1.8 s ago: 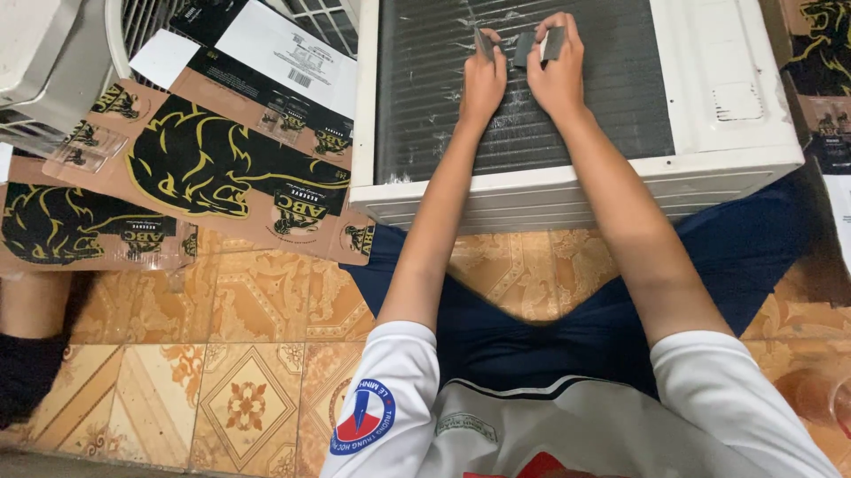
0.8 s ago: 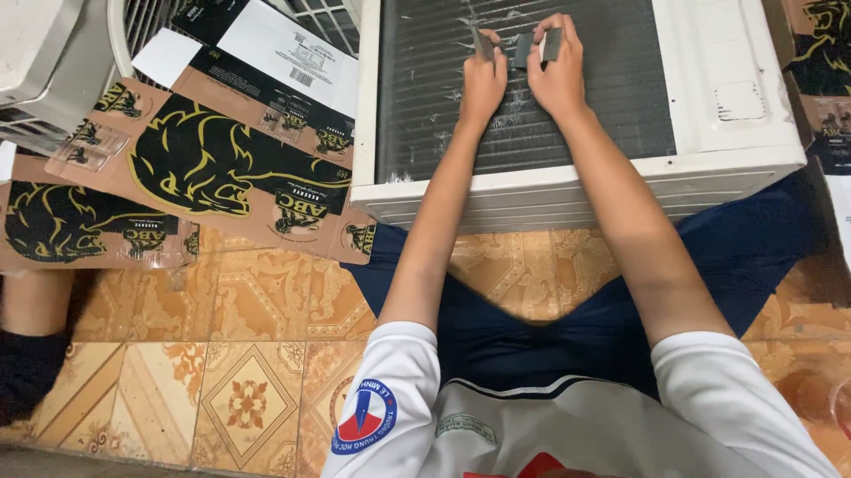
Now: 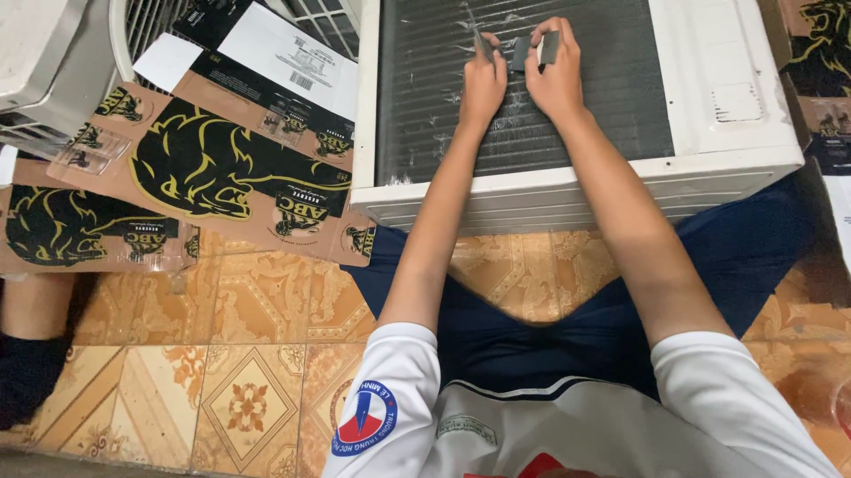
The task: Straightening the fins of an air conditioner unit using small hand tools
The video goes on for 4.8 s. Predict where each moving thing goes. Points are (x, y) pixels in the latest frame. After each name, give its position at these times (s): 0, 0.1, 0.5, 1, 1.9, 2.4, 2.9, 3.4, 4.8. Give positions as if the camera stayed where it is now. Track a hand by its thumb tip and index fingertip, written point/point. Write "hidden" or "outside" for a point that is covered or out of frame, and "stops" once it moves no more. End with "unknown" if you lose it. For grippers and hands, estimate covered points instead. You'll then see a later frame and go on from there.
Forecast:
bent gray metal fin tool: (537, 50) (537, 51) (539, 48) (536, 51) (522, 61) (553, 50) (522, 60) (549, 48) (543, 48)
right hand: (536, 51)/(535, 41) (536, 50)/(535, 42) (538, 48)/(539, 38) (535, 51)/(535, 40) (528, 64)/(519, 51) (550, 53)/(555, 40) (525, 62)/(517, 51) (546, 45)/(548, 37) (541, 48)/(544, 37)

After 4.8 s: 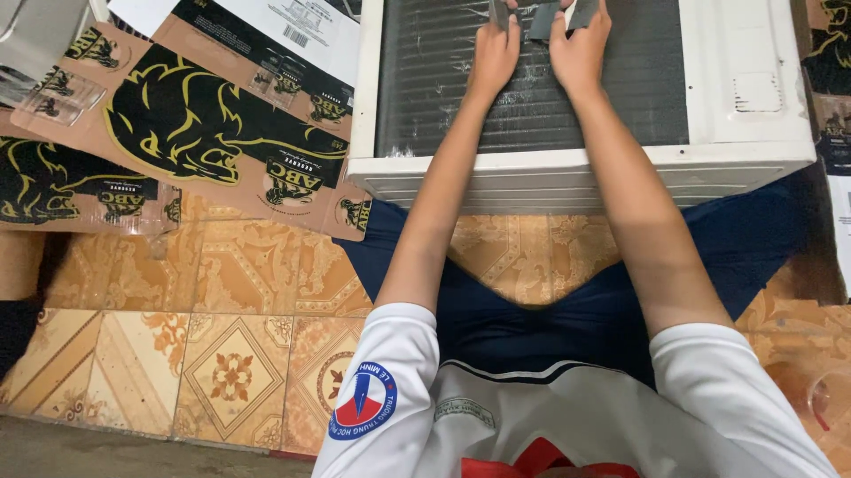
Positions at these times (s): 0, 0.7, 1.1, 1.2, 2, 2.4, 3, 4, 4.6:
right hand: (560, 17)/(564, 5) (551, 21)/(551, 8) (567, 12)/outside (562, 14)/outside (549, 23)/(548, 9) (550, 25)/(548, 13) (557, 21)/(555, 8) stops

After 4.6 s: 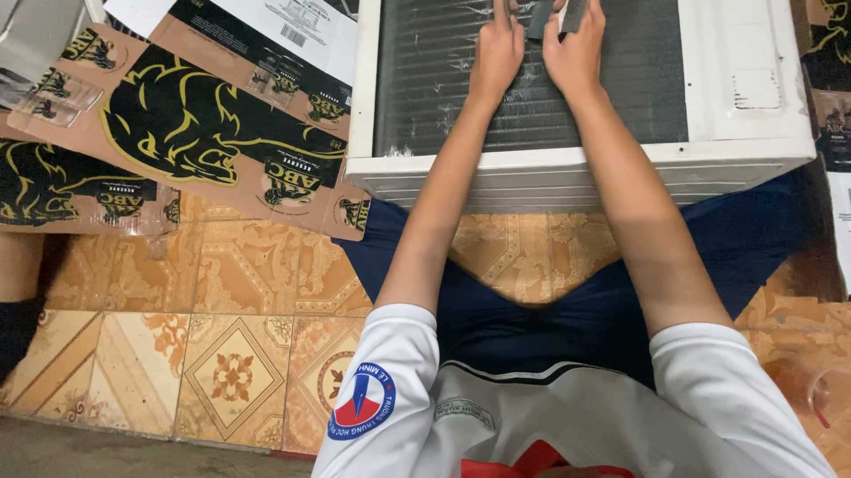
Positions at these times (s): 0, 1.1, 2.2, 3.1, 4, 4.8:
left hand: (516, 25)/outside (517, 20)/(516, 5) (518, 19)/(507, 2) (519, 17)/(512, 10) (521, 21)/(516, 7) (513, 18)/(509, 19)
right hand: (554, 15)/(558, 6) (549, 22)/(547, 11) (540, 26)/(534, 13) (558, 12)/outside (560, 11)/outside unknown

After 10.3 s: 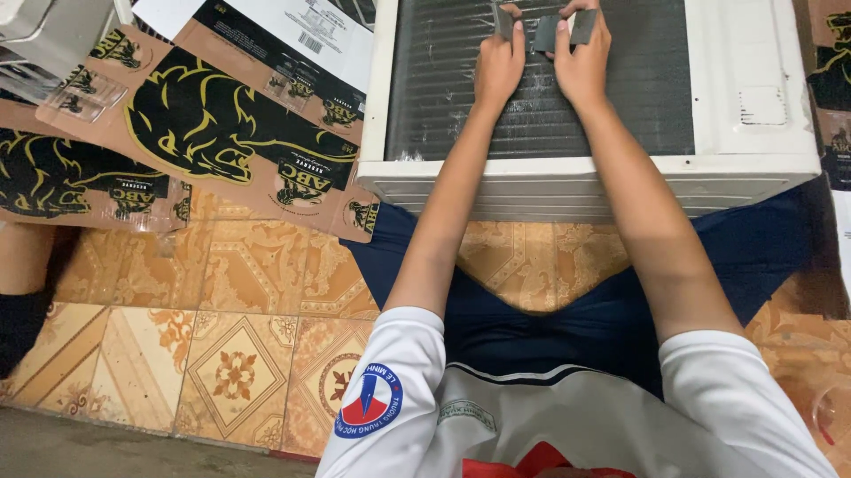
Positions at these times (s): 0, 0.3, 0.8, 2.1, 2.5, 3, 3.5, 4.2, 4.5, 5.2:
bent gray metal fin tool: (564, 31) (563, 32) (554, 37) (554, 38) (554, 39) (561, 34) (562, 31) (561, 35) (581, 27) (576, 25)
right hand: (562, 23)/(566, 13) (562, 27)/(564, 16) (555, 34)/(554, 18) (555, 36)/(555, 20) (555, 35)/(551, 23) (560, 30)/(560, 14) (560, 26)/(563, 14) (561, 32)/(562, 18) (577, 19)/(584, 13) (575, 16)/(577, 13)

